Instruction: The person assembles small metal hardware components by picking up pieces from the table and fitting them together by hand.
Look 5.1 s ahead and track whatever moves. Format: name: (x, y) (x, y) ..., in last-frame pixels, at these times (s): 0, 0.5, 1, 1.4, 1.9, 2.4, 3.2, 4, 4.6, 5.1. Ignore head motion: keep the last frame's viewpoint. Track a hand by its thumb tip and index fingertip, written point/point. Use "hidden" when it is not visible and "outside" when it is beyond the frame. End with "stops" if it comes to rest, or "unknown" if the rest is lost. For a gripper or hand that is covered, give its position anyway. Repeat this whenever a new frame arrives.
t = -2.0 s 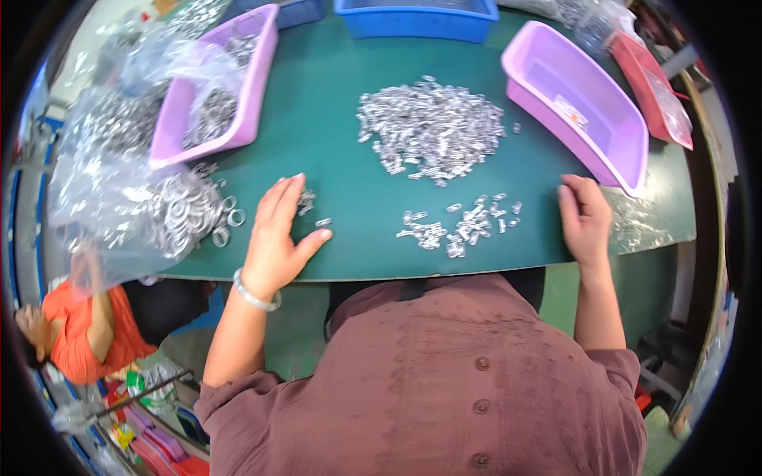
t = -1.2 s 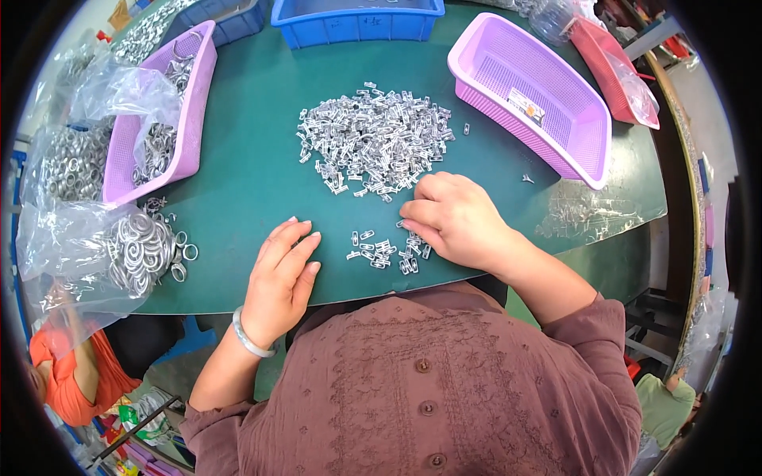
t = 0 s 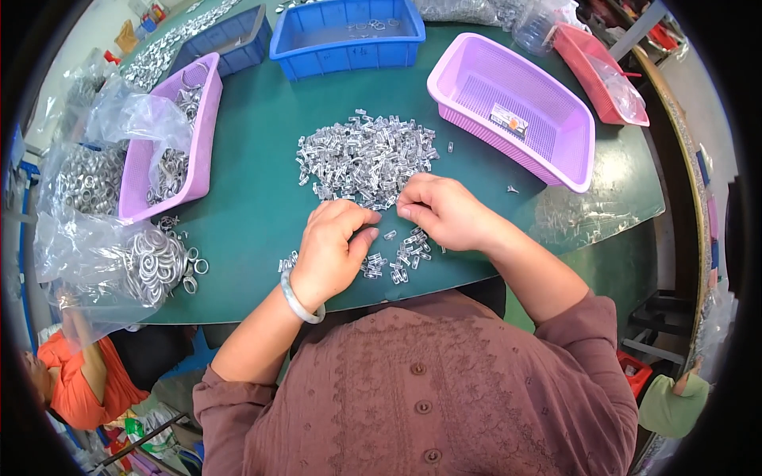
small silver metal clip: (389, 234) (392, 225) (394, 215) (382, 226) hidden hidden hidden hidden hidden hidden
small silver metal clip: hidden hidden hidden hidden hidden hidden (375, 210) (378, 207) (367, 216) (358, 212)
left hand: (370, 231)/(375, 219) (380, 243)/(386, 231) (381, 231)/(382, 218) (375, 233)/(373, 223) (374, 261)/(375, 249) (351, 231)/(353, 220) (365, 214)/(367, 202) (356, 212)/(356, 194) (357, 219)/(361, 213) (350, 217)/(354, 211)
right hand: (405, 210)/(406, 209) (406, 246)/(402, 242) (403, 211)/(396, 214) (392, 225)/(385, 206) (394, 217)/(395, 214) (386, 216)/(389, 213) (385, 204)/(383, 206) (387, 201)/(382, 191) (392, 206)/(386, 196) (386, 217)/(385, 211)

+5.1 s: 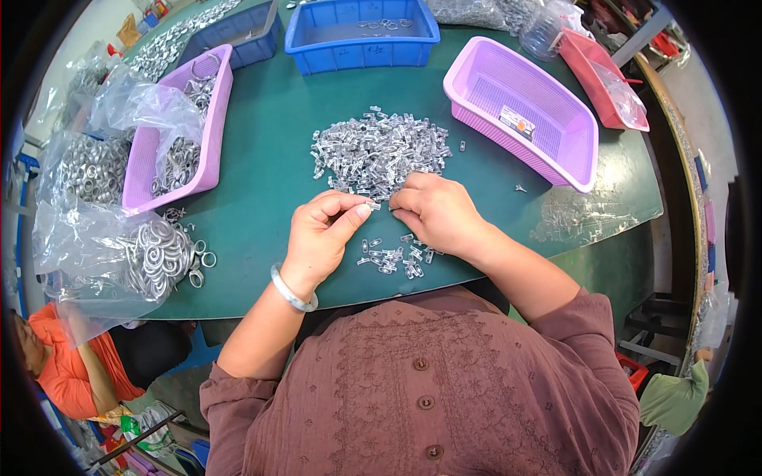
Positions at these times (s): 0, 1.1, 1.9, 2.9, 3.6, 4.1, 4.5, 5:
left hand: (366, 211)/(370, 205) (362, 212)/(369, 209) (365, 216)/(374, 206) (376, 218)/(379, 217) (367, 217)/(371, 213) (341, 214)/(352, 204) (360, 209)/(368, 208) unknown
right hand: (400, 212)/(399, 206) (396, 216)/(390, 206) (391, 222)/(385, 214) (395, 224)/(389, 191) (405, 213)/(400, 190) (396, 202)/(399, 201) stops

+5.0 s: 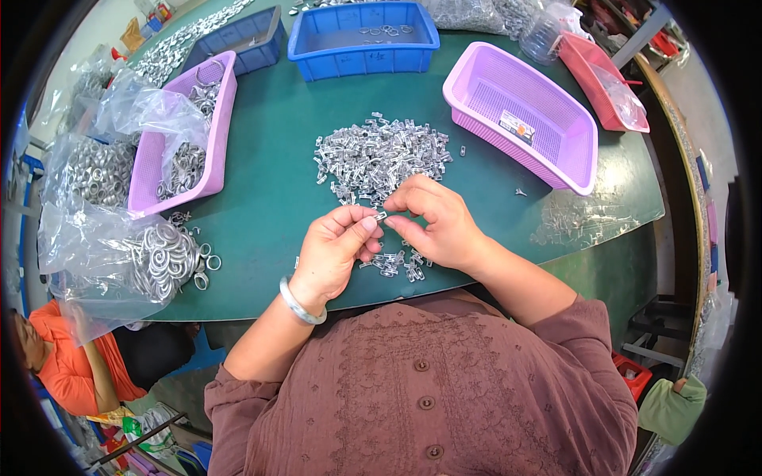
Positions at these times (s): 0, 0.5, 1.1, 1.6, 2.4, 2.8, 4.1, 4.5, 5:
handful of small silver metal clips: hidden hidden (361, 239) hidden hidden (346, 238) hidden (342, 234) hidden
right hand: (394, 220)/(396, 208) (394, 222)/(394, 212) (392, 223)/(395, 216) (394, 225)/(393, 213) (400, 211)/(399, 204) (388, 212)/(387, 210) (395, 213)/(395, 207) (391, 202)/(392, 201) (387, 195)/(390, 196)

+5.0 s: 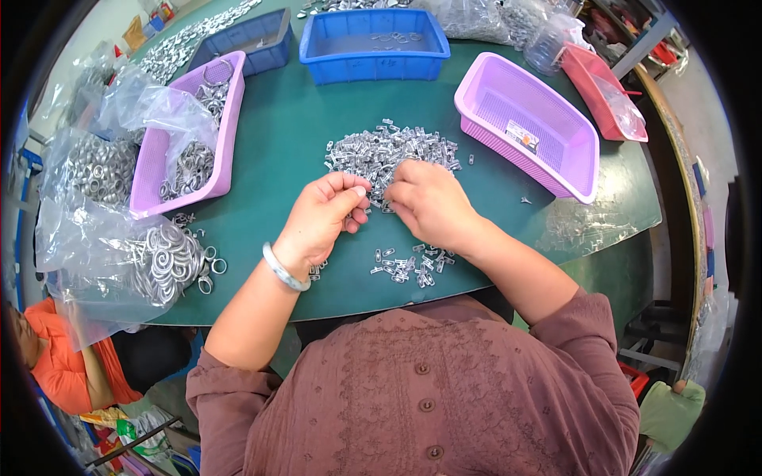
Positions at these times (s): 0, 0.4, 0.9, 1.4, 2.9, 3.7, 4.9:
handful of small silver metal clips: hidden hidden hidden hidden (326, 187) (333, 197) (346, 207)
left hand: (361, 188)/(369, 186) (362, 180)/(369, 182) (360, 187)/(369, 188) (366, 188)/(372, 186) (326, 168)/(335, 156) (341, 174)/(349, 169) (355, 180)/(364, 180)
right hand: (398, 201)/(401, 202) (396, 204)/(398, 206) (398, 204)/(397, 204) (392, 185)/(390, 182) (382, 170)/(377, 168) (383, 181)/(381, 180) (377, 184)/(375, 180)

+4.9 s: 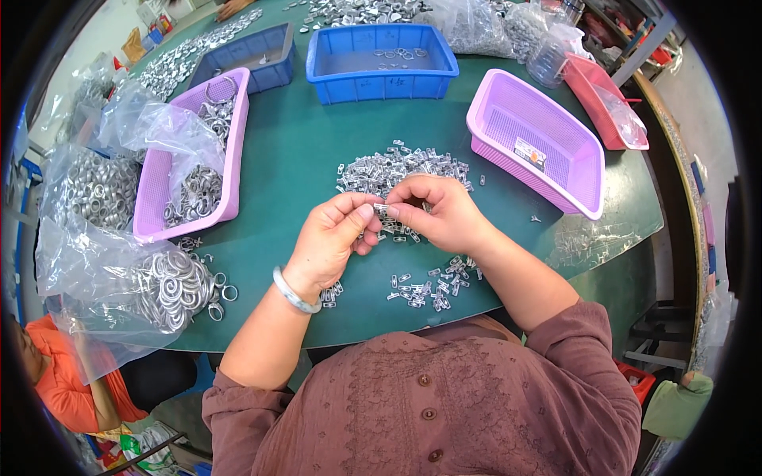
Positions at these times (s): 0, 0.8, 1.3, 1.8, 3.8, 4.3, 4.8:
handful of small silver metal clips: (361, 234) (342, 226) (344, 227) (346, 229) hidden hidden hidden
left hand: (369, 206)/(378, 206) (348, 192)/(360, 195) (352, 195)/(362, 196) (355, 197)/(365, 198) unknown
right hand: (392, 210)/(389, 206) (401, 201)/(392, 199) (395, 204)/(390, 201) (403, 194)/(406, 193) (425, 206)/(419, 203) (407, 203)/(408, 201) (394, 210)/(397, 207)

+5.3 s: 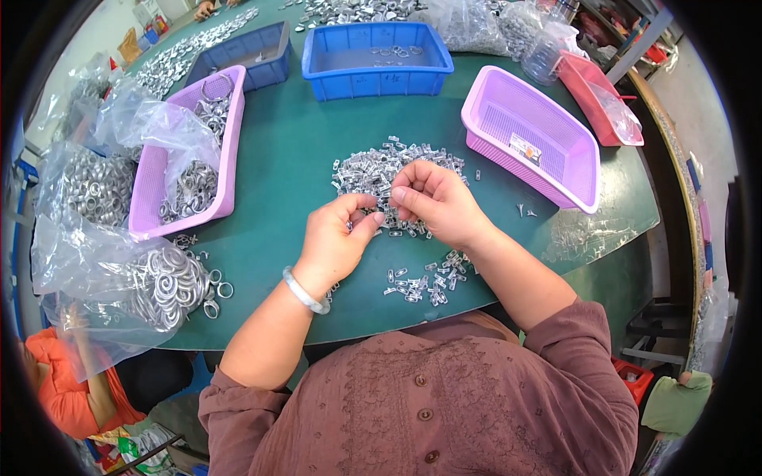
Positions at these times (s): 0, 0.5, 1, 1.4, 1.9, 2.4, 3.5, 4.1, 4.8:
small silver metal clip: (391, 200) (380, 205) (382, 206) (382, 206) (372, 202) hidden hidden hidden hidden
left hand: (379, 217)/(374, 210) (371, 201)/(375, 210) (372, 202)/(376, 205) (372, 204)/(378, 202) (360, 199)/(365, 200) (350, 206)/(358, 194) (371, 203)/(378, 205) (368, 200)/(374, 208) (374, 208)/(380, 204)
right hand: (395, 193)/(394, 191) (392, 207)/(388, 201) (393, 210)/(387, 204) (394, 210)/(393, 201) (415, 181)/(414, 175) (412, 188)/(409, 180) (401, 198)/(404, 194) (400, 202)/(397, 199) (399, 208)/(399, 202)

